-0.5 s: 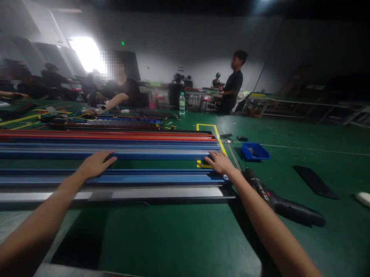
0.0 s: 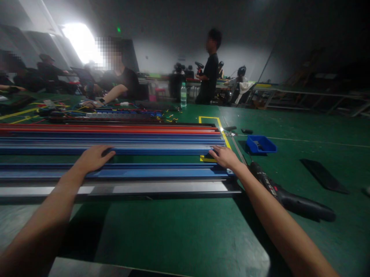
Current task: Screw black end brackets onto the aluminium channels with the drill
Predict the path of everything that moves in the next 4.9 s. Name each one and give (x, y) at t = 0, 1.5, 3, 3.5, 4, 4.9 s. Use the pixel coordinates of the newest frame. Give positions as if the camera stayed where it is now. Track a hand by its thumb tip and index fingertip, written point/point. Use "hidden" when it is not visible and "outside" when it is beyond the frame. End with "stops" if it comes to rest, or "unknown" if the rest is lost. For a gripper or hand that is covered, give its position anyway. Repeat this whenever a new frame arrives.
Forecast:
blue channel with silver inside: (139, 149) (140, 155) (139, 159) stops
left hand: (114, 152)/(112, 148) (113, 151)/(107, 153) (110, 151)/(101, 156) unknown
right hand: (209, 151)/(211, 148) (205, 162)/(214, 157) (206, 162)/(216, 165) (207, 162)/(216, 166) (208, 162)/(217, 166) (205, 142)/(207, 139)

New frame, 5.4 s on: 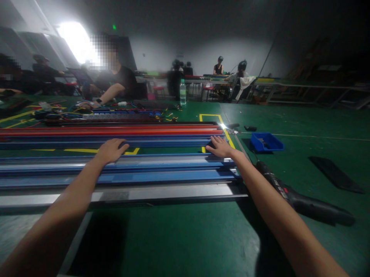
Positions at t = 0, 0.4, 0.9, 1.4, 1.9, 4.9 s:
black channel with silver inside: (136, 195) (136, 195) (136, 195) (136, 195) (136, 195) (121, 195)
blue aluminium channel: (142, 142) (142, 142) (141, 144) (141, 145) (141, 148) (129, 156)
left hand: (128, 144)/(126, 141) (128, 144)/(126, 142) (129, 145)/(124, 144) (128, 145)/(122, 145) (127, 147)/(121, 148) unknown
right hand: (206, 146)/(211, 137) (207, 147)/(210, 138) (208, 148)/(210, 139) (208, 147)/(211, 143) (208, 147)/(212, 143) (247, 198)/(241, 182)

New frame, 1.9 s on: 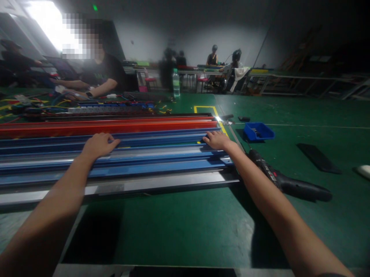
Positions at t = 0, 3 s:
black channel with silver inside: (130, 187) (117, 187)
blue aluminium channel: (134, 142) (122, 148)
right hand: (203, 138)/(207, 134) (239, 183)/(235, 169)

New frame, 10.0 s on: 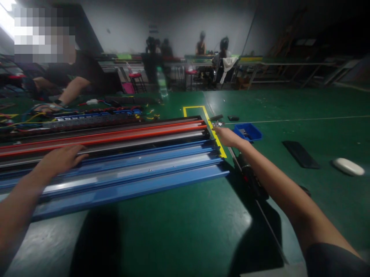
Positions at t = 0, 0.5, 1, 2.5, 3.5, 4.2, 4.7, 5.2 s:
black channel with silver inside: (121, 146) (108, 151) stops
blue aluminium channel: (123, 159) (119, 161) (118, 161) (108, 160) (104, 179) (105, 191) (104, 202) (105, 211)
left hand: (88, 154)/(85, 150) (91, 162)/(91, 156) (90, 160)/(89, 159) (64, 156)/(61, 158) (31, 181)/(32, 181) (20, 196)/(26, 187) (19, 208)/(21, 201) (21, 219)/(25, 211)
right hand: (221, 138)/(211, 130) (208, 143)/(208, 140) (203, 142)/(203, 144) (209, 137)/(206, 135) (215, 150)/(205, 146) (216, 161)/(205, 155) (216, 167)/(205, 162) (216, 173)/(206, 168)

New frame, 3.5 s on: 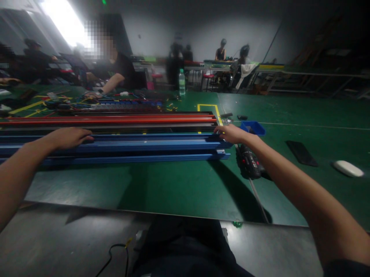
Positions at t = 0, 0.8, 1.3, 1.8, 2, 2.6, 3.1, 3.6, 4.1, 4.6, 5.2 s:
blue aluminium channel: (136, 145) (135, 153) (134, 160) (134, 166) (136, 170) stops
left hand: (92, 137)/(90, 139) (84, 146)/(86, 143) (82, 154)/(82, 151) (82, 162)/(82, 159) (83, 164)/(85, 161) (87, 165)/(88, 164) unknown
right hand: (221, 136)/(214, 133) (221, 144)/(213, 139) (220, 148)/(212, 144) (220, 153)/(212, 148) (220, 156)/(211, 152) (219, 158)/(210, 154) (217, 156)/(213, 155) (205, 145)/(208, 135) (204, 147)/(207, 135) (203, 146)/(207, 133) (202, 142)/(206, 130)

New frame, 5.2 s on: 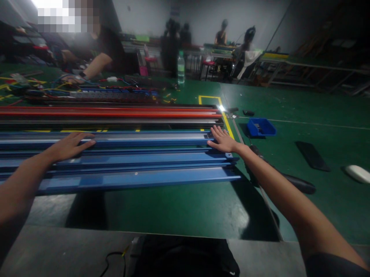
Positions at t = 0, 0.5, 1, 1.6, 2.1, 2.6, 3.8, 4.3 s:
blue aluminium channel: (130, 161) (130, 161) (130, 161) (130, 161) (130, 161) (128, 159) (129, 151) (129, 149)
blue channel with silver inside: (130, 140) (131, 137) (131, 134) (133, 133) (129, 132) stops
left hand: (93, 142)/(93, 137) (95, 138)/(94, 134) (97, 135)/(95, 132) (98, 134)/(97, 130) (97, 138)/(92, 130) (92, 154)/(91, 151) (94, 145)/(96, 143) (96, 141)/(97, 130)
right hand: (206, 142)/(210, 128) (205, 140)/(210, 126) (204, 137)/(208, 123) (203, 136)/(208, 123) (210, 131)/(210, 120) (210, 148)/(210, 133) (207, 141)/(208, 128) (206, 139)/(207, 129)

